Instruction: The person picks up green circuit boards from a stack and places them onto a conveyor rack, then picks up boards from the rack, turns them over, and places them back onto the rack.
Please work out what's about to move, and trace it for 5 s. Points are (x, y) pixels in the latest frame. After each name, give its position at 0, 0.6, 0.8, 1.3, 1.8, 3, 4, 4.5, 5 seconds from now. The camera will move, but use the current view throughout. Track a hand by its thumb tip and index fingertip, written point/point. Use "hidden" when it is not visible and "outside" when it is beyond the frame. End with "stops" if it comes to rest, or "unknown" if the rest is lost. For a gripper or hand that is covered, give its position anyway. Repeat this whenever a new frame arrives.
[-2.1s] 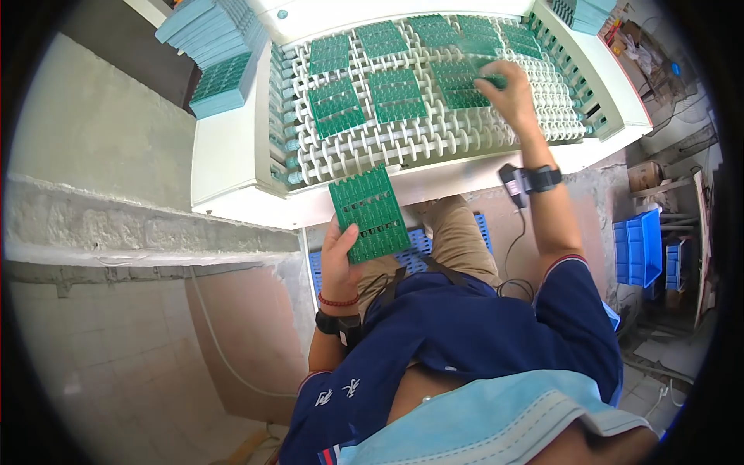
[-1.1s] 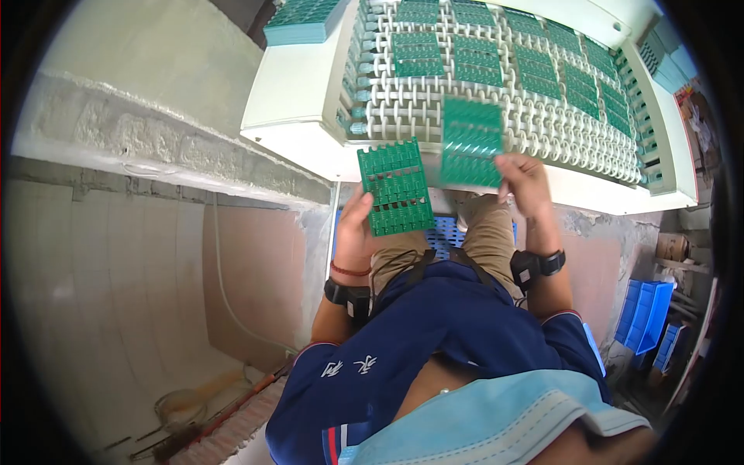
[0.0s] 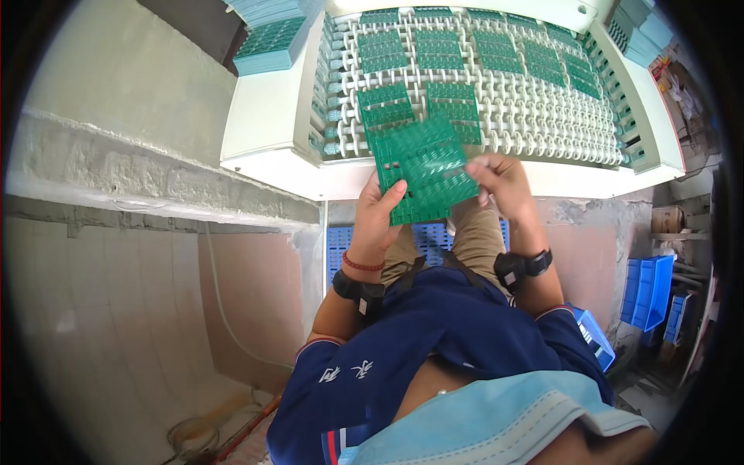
stack of green circuit boards: (413, 177) (412, 184) (434, 176) (410, 180) (423, 182) hidden hidden hidden hidden
stack of green circuit boards: (270, 37) (270, 37) (270, 37) (270, 37) (270, 37) (270, 37) (270, 37) (270, 37) (250, 43)
green circuit board: (436, 160) (501, 39) stops
green circuit board: hidden (565, 116) (554, 52) stops
green circuit board: hidden hidden hidden (587, 102) (587, 55) stops
green circuit board: hidden hidden hidden hidden hidden (395, 129) (391, 108) (407, 73) (407, 73)
green circuit board: hidden hidden hidden hidden hidden (510, 128) (491, 48) stops
green circuit board: hidden hidden hidden hidden hidden hidden (560, 112) (531, 51) (531, 51)
green circuit board: hidden hidden hidden hidden hidden hidden (604, 134) (573, 67) (573, 67)
left hand: (404, 183)/(405, 158) (391, 196)/(400, 169) (419, 189)/(423, 162) (398, 193)/(397, 170) (393, 188)/(405, 166) (399, 136)/(375, 109) (397, 131)/(367, 110) (353, 49)/(324, 20) (299, 33)/(300, 21)
right hand: (470, 166)/(468, 172) (587, 126)/(591, 128) (521, 163)/(517, 162) (607, 127)/(603, 130) (522, 153)/(518, 156) (535, 132)/(538, 146) (566, 130)/(561, 144) (560, 139)/(554, 155) (564, 141)/(557, 157)

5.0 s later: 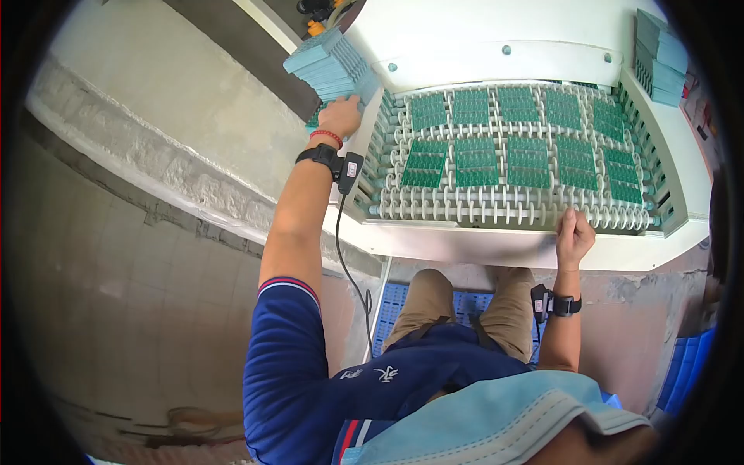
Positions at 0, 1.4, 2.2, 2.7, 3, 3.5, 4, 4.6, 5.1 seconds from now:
stack of green circuit boards: (320, 116) (314, 139) (424, 245) (400, 253) (388, 257) (381, 267) (390, 250) (396, 257) (424, 248)
green circuit board: hidden hidden hidden hidden (426, 222) (406, 183) stops
green circuit board: hidden hidden hidden hidden hidden hidden (421, 199) (440, 163) (440, 163)
green circuit board: hidden hidden hidden hidden hidden hidden hidden (569, 175) (546, 159)
left hand: (353, 114)/(355, 103) (300, 145)/(307, 144) (400, 249)/(413, 241) (384, 257)/(401, 245) (369, 261)/(385, 249) (362, 276)/(375, 263) (381, 258)/(387, 243) (380, 264)/(390, 247) (412, 258)/(419, 243)
right hand: (570, 208)/(564, 225) (566, 208)/(563, 227) (437, 261)/(443, 263) (426, 261)/(435, 266) (449, 234)/(455, 245) (431, 208)/(437, 217) (463, 200)/(471, 213) (590, 181)/(598, 185) (464, 258)/(465, 263)

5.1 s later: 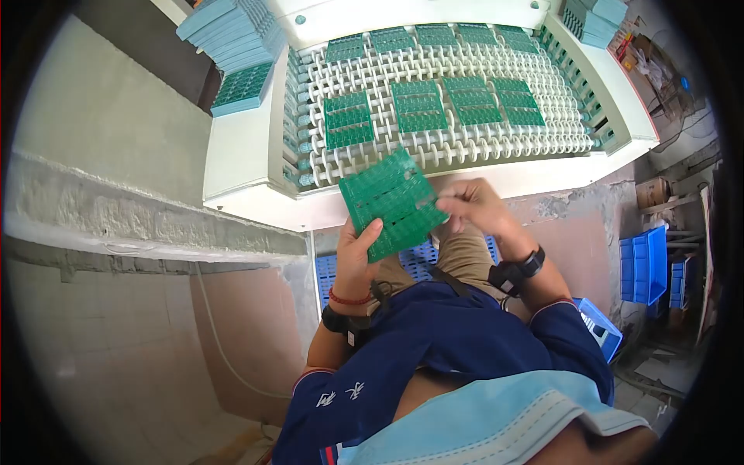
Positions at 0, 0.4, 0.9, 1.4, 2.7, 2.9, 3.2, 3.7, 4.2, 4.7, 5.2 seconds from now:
stack of green circuit boards: (386, 207) (365, 223) (378, 219) (352, 250) (376, 231) (385, 221) (393, 221) (377, 233) (381, 229) (379, 233) (348, 258)
green circuit board: (407, 192) (561, 94) (518, 79) stops
green circuit board: hidden hidden hidden (336, 173) (328, 103) stops
green circuit board: hidden hidden hidden hidden (509, 119) (474, 75) stops
green circuit board: hidden hidden hidden hidden hidden hidden (406, 198) (561, 110) (528, 95) stops
left hand: (378, 221)/(379, 202) (348, 240)/(356, 216) (370, 237)/(372, 214) (336, 269)/(349, 239) (360, 249)/(371, 224) (373, 236)/(380, 216) (386, 232)/(388, 212) (354, 253)/(370, 227) (370, 250)/(375, 228) (366, 250)/(370, 229) (328, 278)/(343, 248)
right hand: (440, 206)/(437, 211) (580, 104)/(583, 106) (430, 211)/(429, 210) (372, 170)/(378, 182) (539, 124)/(543, 131) (518, 146)/(520, 145) (440, 210)/(436, 211) (578, 123)/(583, 123) (418, 230)/(419, 232) (414, 228)/(419, 232) (400, 161)/(405, 171)

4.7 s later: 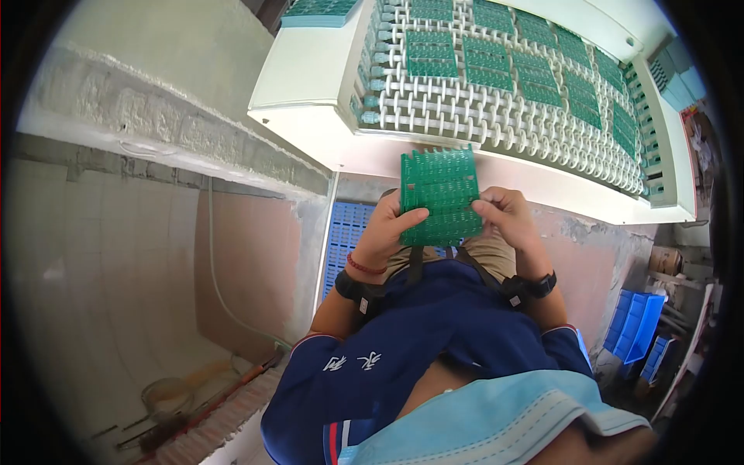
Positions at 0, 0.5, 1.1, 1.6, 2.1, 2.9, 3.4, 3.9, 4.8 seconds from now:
stack of green circuit boards: (439, 196) (403, 213) (429, 188) (440, 186) (458, 187) (452, 193) (453, 181) hidden hidden
green circuit board: hidden (457, 118) (456, 17) stops
green circuit board: hidden hidden hidden (546, 123) (556, 58) stops
green circuit board: hidden hidden hidden hidden hidden (637, 150) (650, 127) stops
green circuit board: hidden hidden hidden hidden hidden hidden hidden (430, 120) (439, 80)
green circuit board: hidden hidden hidden hidden hidden hidden hidden (506, 130) (503, 113)
left hand: (424, 211)/(432, 190) (375, 229)/(398, 201) (410, 201)/(418, 183) (429, 193)/(441, 177) (441, 197)/(452, 181) (427, 206)/(446, 189) (438, 187)/(448, 174) (434, 119)/(410, 85) (507, 151)/(518, 127)
right hand: (475, 204)/(476, 209) (484, 131)/(484, 143) (527, 144)/(532, 146) (570, 137)/(566, 151) (599, 158)/(596, 156) (640, 165)/(643, 171) (482, 195)/(481, 201) (537, 137)/(533, 151) (549, 152)/(562, 135)

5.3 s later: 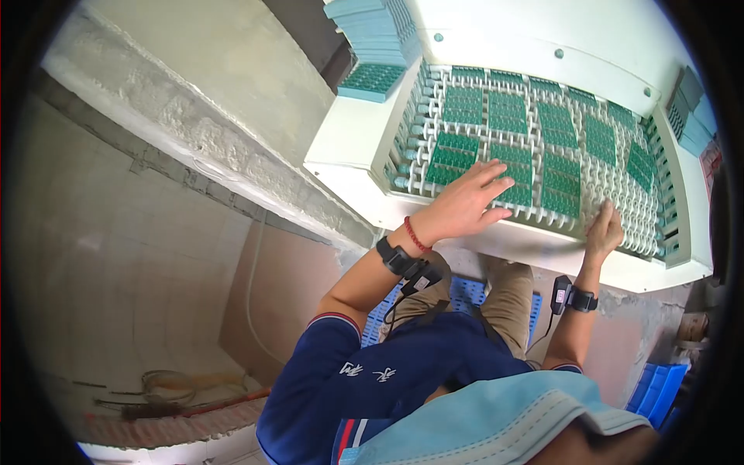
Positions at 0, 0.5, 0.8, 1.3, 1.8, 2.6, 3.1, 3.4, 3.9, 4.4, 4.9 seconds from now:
stack of green circuit boards: (372, 78) (372, 78) (368, 76) (379, 77) (362, 76) (365, 124) (355, 122) (351, 119) (338, 113) (414, 125) (516, 212)
small pile of green circuit boards: hidden hidden hidden hidden hidden (374, 137) (361, 142) (356, 140) (349, 135) stops
left hand: (507, 217)/(512, 182) (446, 87)/(431, 63) (417, 81)/(407, 62) (404, 87)/(401, 67) (407, 87)/(396, 70) (384, 127)/(368, 91) (383, 115)/(333, 91) (366, 124)/(334, 87) (354, 120)/(328, 86) (431, 123)/(408, 80) (520, 231)/(504, 166)
right hand: (609, 202)/(597, 209) (622, 226)/(602, 220) (616, 217)/(619, 207) (611, 214)/(612, 210) (608, 213)/(607, 208) (605, 214)/(604, 209) (603, 211)/(601, 210) (604, 211)/(600, 211) (602, 209)/(598, 210) (527, 209)/(528, 201) (499, 247)/(506, 232)

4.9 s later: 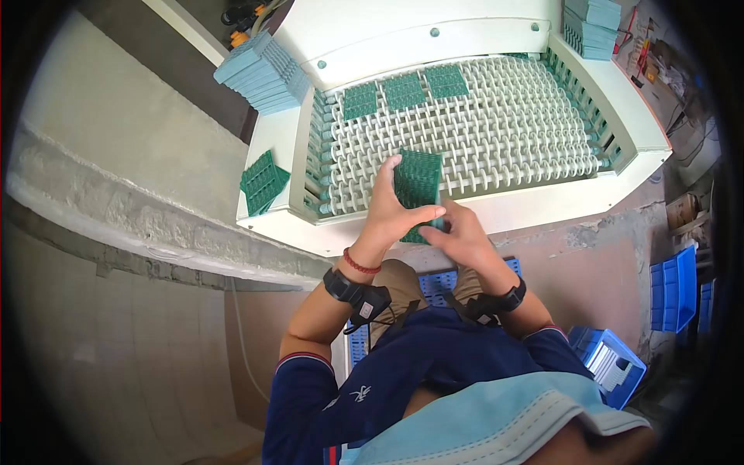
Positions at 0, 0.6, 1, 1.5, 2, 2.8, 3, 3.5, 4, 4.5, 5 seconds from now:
stack of green circuit boards: (420, 193) (410, 206) (391, 217) (395, 228) (387, 231) (386, 242) (404, 220) (413, 226) (419, 217) (404, 238) (375, 242)
green circuit board: hidden hidden (435, 167) (464, 117) stops
green circuit board: hidden hidden hidden (551, 122) (509, 102) stops
green circuit board: hidden hidden hidden hidden (385, 229) (361, 171) stops
green circuit board: hidden hidden hidden hidden hidden hidden (404, 206) (462, 137) stops
green circuit board: hidden hidden hidden hidden hidden hidden hidden (531, 146) (519, 130) stops
green circuit board: hidden hidden hidden hidden hidden hidden hidden hidden (498, 159) (576, 141) (544, 127)
left hand: (435, 208)/(399, 158) (389, 210)/(407, 198) (382, 222)/(388, 205) (370, 239)/(388, 219) (377, 243)/(380, 222) (368, 252)/(380, 231) (395, 227)/(400, 208) (396, 236)/(407, 215) (417, 224)/(422, 204) (382, 250)/(399, 228) (359, 261)/(365, 237)
right hand: (422, 231)/(427, 215) (439, 211)/(442, 203) (477, 166)/(479, 173) (579, 128)/(586, 133) (413, 226)/(421, 236) (439, 175)/(453, 180) (437, 201)/(440, 209) (547, 140)/(554, 150) (526, 164)/(523, 171) (606, 146)/(601, 158) (451, 208)/(447, 215)

